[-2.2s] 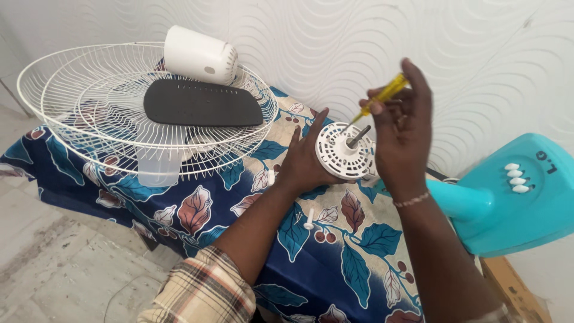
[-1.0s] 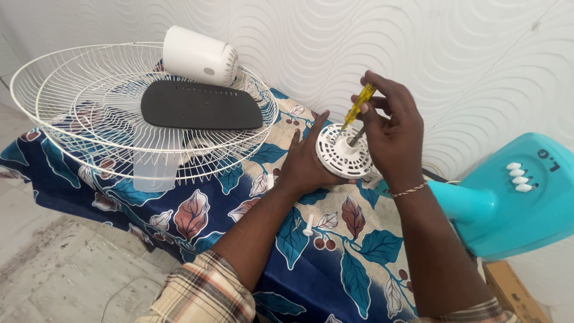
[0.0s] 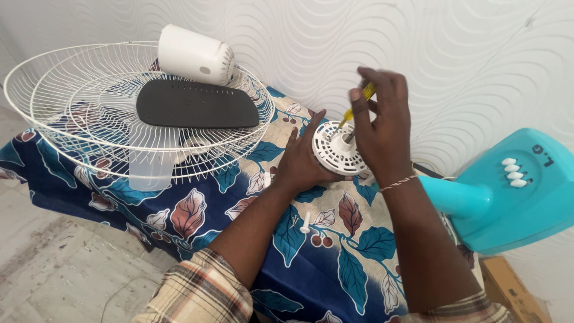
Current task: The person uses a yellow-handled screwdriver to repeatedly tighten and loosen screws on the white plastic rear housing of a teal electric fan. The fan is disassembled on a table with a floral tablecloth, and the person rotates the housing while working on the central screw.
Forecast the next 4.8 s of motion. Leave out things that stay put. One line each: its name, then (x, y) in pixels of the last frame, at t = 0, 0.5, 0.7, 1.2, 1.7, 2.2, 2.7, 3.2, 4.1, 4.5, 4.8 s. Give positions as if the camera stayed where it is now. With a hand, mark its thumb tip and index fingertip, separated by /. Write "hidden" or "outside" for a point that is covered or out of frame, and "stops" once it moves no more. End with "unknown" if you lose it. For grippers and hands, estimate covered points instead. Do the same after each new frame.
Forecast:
right hand: (350, 96)/(358, 71) (335, 104)/(346, 74) (344, 89)/(342, 68) (348, 89)/(351, 71) (344, 94)/(348, 73) (350, 91)/(351, 72) (341, 97)/(350, 72) (342, 94)/(349, 76) (354, 95)/(357, 77) (348, 98)/(347, 79) (346, 96)/(349, 80)

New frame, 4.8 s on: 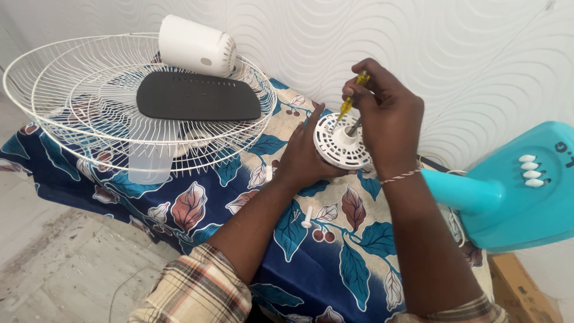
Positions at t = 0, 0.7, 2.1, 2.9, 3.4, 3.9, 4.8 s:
yellow-handled screwdriver: (350, 100) (350, 100) (383, 198) (352, 219) (355, 225) (350, 224) (358, 259)
teal fan's white motor housing: (343, 141) (345, 143) (344, 143) (337, 158) (335, 167) (336, 176) (340, 173)
left hand: (353, 175)/(320, 104) (354, 176)/(321, 105) (353, 178)/(333, 117) (338, 184)/(332, 142) (326, 186)/(322, 154) (327, 195)/(322, 140) (326, 189)/(323, 146)
right hand: (351, 87)/(354, 70) (355, 90)/(354, 60) (396, 183)/(406, 178) (356, 200)/(355, 192) (358, 197)/(362, 200) (364, 200)/(365, 206) (303, 248)/(291, 228)

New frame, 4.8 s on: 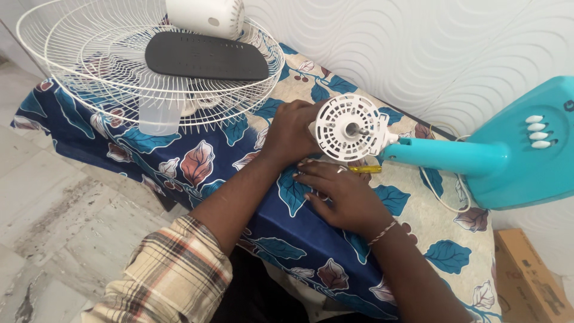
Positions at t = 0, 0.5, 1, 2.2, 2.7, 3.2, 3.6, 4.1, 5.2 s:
small metal screw: hidden hidden (315, 173) (369, 138) (364, 138) (362, 136) (364, 134) hidden hidden
left hand: (334, 146)/(332, 101) (334, 146)/(333, 100) (334, 147)/(333, 101) (331, 145)/(334, 102) (331, 147)/(333, 103) (333, 145)/(334, 102) (333, 148)/(334, 102) (333, 148)/(334, 103) (338, 143)/(331, 83)
right hand: (309, 198)/(298, 179) (310, 190)/(306, 176) (316, 181)/(319, 172) (369, 144)/(373, 137) (368, 146)/(370, 140) (365, 143)/(368, 138) (367, 141)/(373, 133) (366, 139)/(387, 122) (369, 143)/(394, 105)

